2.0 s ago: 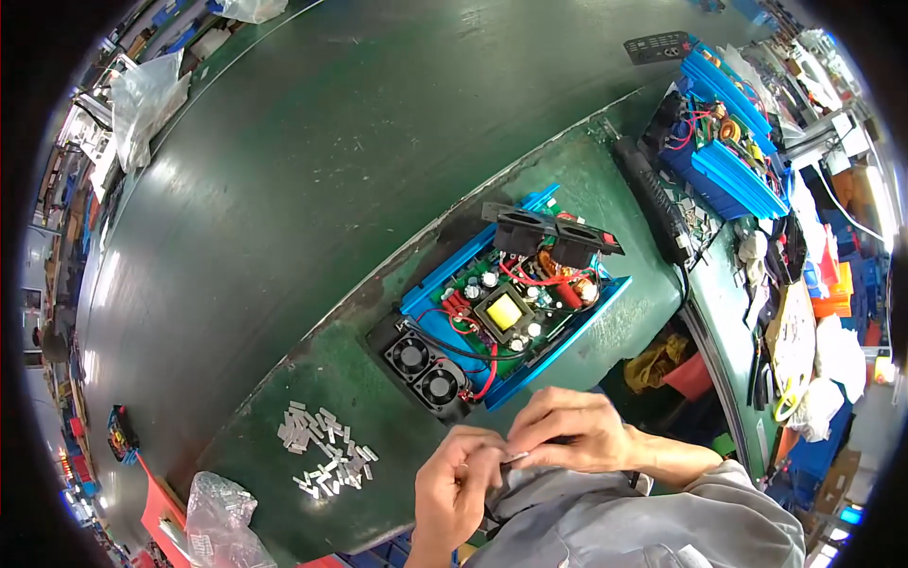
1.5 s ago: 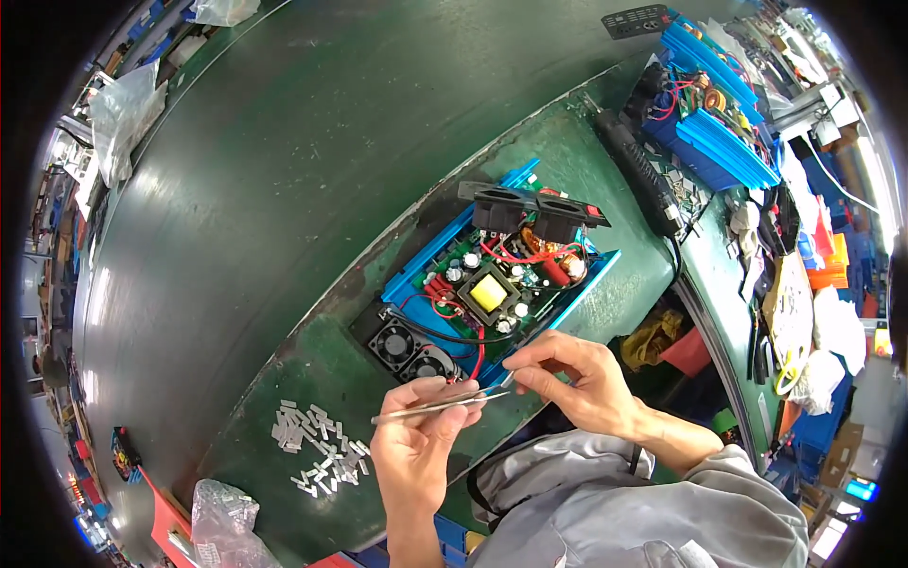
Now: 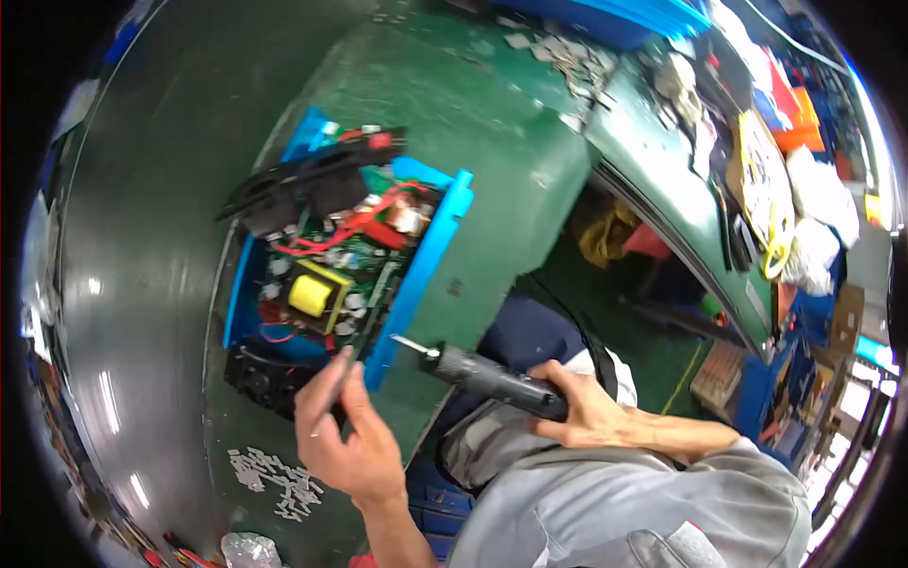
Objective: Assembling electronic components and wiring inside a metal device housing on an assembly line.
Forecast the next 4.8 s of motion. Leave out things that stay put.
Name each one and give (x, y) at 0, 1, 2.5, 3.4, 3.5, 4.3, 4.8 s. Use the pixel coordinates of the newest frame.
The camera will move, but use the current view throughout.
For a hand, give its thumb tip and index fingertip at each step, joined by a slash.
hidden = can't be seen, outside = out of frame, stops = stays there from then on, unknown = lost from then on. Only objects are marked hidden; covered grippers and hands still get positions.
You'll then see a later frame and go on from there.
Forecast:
blue metal housing with circuit board: (340, 270) (340, 270) (340, 270) (340, 270) (340, 270) (317, 280) (325, 282)
black dual-fan end panel: (270, 381) (270, 381) (270, 381) (334, 407) (354, 403) (318, 412) (353, 418)
black electric screwdriver: (494, 381) (493, 387) (520, 375) (486, 80) stops
metal tweezers: (332, 398) (301, 407) hidden hidden hidden hidden hidden
left hand: (343, 370)/(336, 365) (318, 373)/(311, 370) (391, 375)/(376, 344) (339, 400)/(308, 427) (359, 406)/(329, 425) (336, 394)/(304, 432) (359, 393)/(315, 435)
right hand: (535, 425)/(528, 380) (523, 356)/(516, 420) (552, 348)/(518, 399) (411, 220)/(352, 163) (343, 311)/(234, 294) (336, 336)/(316, 338) (342, 357)/(329, 349)

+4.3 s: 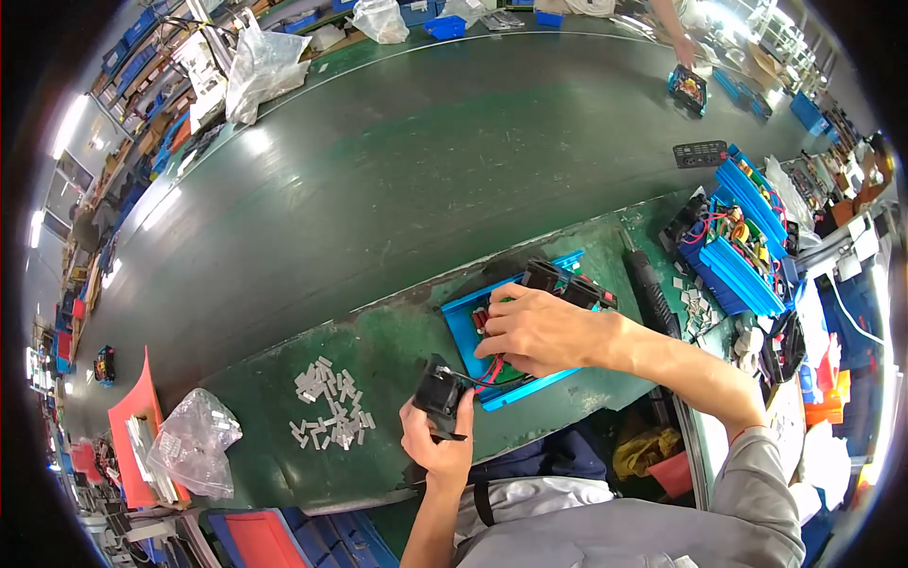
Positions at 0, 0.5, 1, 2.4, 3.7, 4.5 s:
blue metal housing with circuit board: (511, 331) (512, 335) (516, 327) (509, 329) (495, 342) (498, 334)
black dual-fan end panel: (441, 395) (459, 416) (443, 347) (582, 300) stops
black socket end panel: (570, 287) (570, 287) (570, 287) (421, 258) (401, 381) (401, 381)
left hand: (461, 395)/(426, 396) (473, 407)/(437, 402) (446, 357)/(410, 352) (428, 298)/(390, 263) (398, 431)/(394, 423) (351, 407)/(332, 402)
right hand: (504, 364)/(492, 356) (493, 378)/(490, 368) (542, 371)/(537, 358) (532, 397)/(532, 378) (593, 355)/(587, 338) (579, 378)/(577, 362)

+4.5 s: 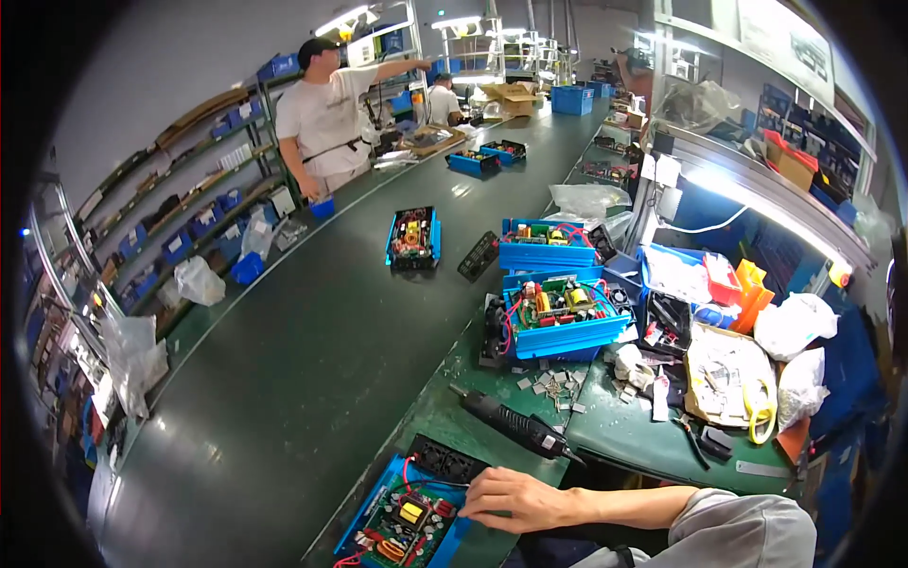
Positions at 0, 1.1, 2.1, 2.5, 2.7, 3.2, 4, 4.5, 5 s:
black electric screwdriver: (514, 423) (514, 423) (514, 423) (514, 423) (502, 417) (545, 544) (508, 564) (539, 565) (543, 559)
metal tweezers: hidden hidden (434, 560) outside outside (393, 561) (379, 559) (425, 559) (436, 560)
small gray metal strip: hidden hidden (476, 534) (437, 547) hidden hidden hidden hidden hidden
left hand: outside outside (440, 556)/(432, 549) (423, 563)/(417, 560) (425, 554)/(421, 550) (405, 547)/(398, 547) (395, 547)/(384, 546) (432, 549)/(425, 545) (439, 547)/(432, 541)
right hand: (475, 520)/(462, 513) outside (482, 530)/(471, 526) (513, 480)/(505, 463) (522, 436)/(516, 408) outside/(557, 553) (540, 553)/outside (557, 541)/outside (566, 541)/outside

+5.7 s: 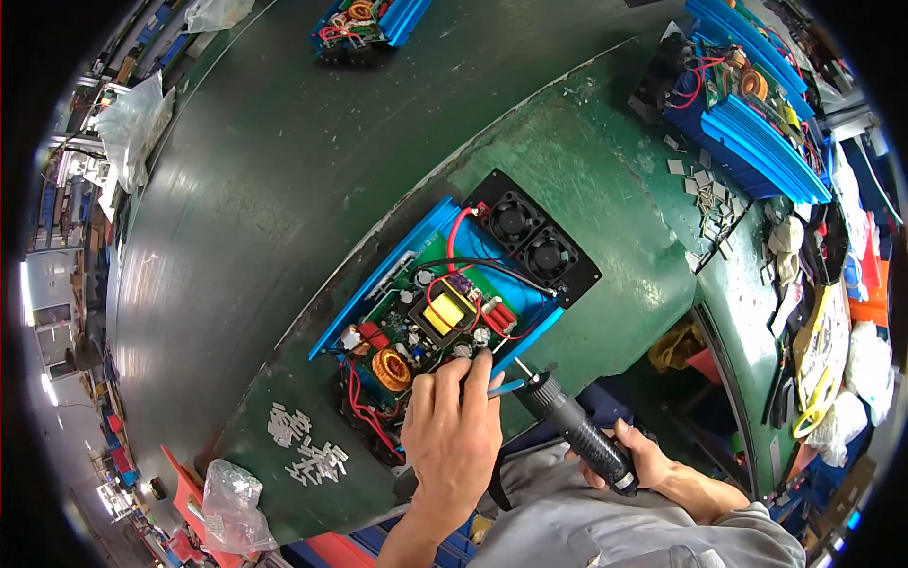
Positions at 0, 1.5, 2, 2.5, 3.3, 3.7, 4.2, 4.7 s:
black electric screwdriver: (576, 430) (625, 380) (549, 431) (504, 456) (504, 453) (502, 450) (538, 465) (537, 452)
metal tweezers: (497, 349) (355, 460) stops
small gray metal strip: hidden hidden hidden (385, 403) (413, 396) hidden hidden hidden
left hand: (487, 388)/(482, 361) (337, 445)/(323, 439) (288, 427)/(281, 420) (370, 417)/(371, 405) (396, 409)/(394, 399) (389, 396)/(392, 387) (415, 411)/(425, 401) (440, 427)/(432, 404)
right hand: (615, 424)/(563, 458) (656, 390)/(614, 389) (590, 451)/(569, 433) (544, 474)/(533, 452) (546, 473)/(535, 451) (548, 467)/(531, 447) (567, 440)/(520, 490) (572, 446)/(538, 476)

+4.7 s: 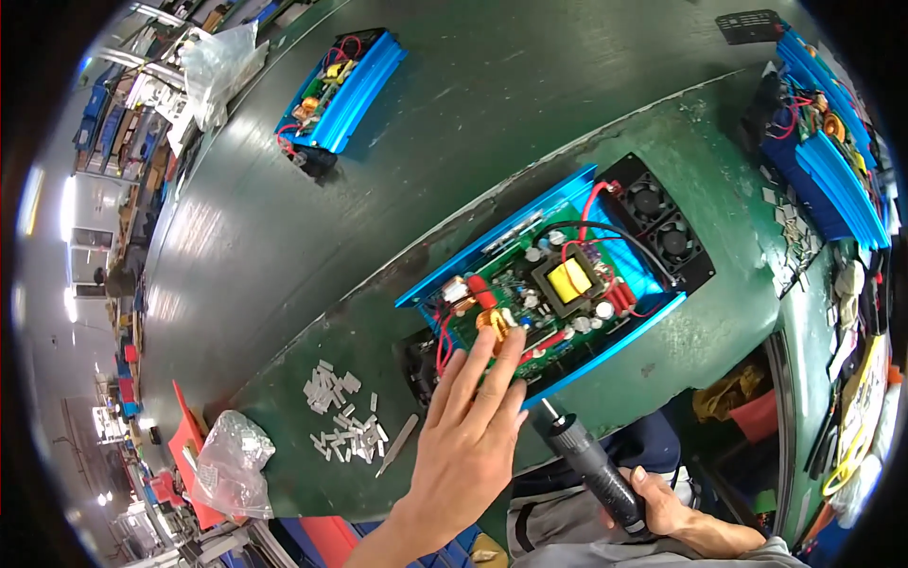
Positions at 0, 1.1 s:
black electric screwdriver: (594, 470) (631, 436)
left hand: (515, 420)/(513, 392) (361, 395)/(349, 392)
right hand: (636, 466)/(587, 496) (665, 448)/(628, 466)

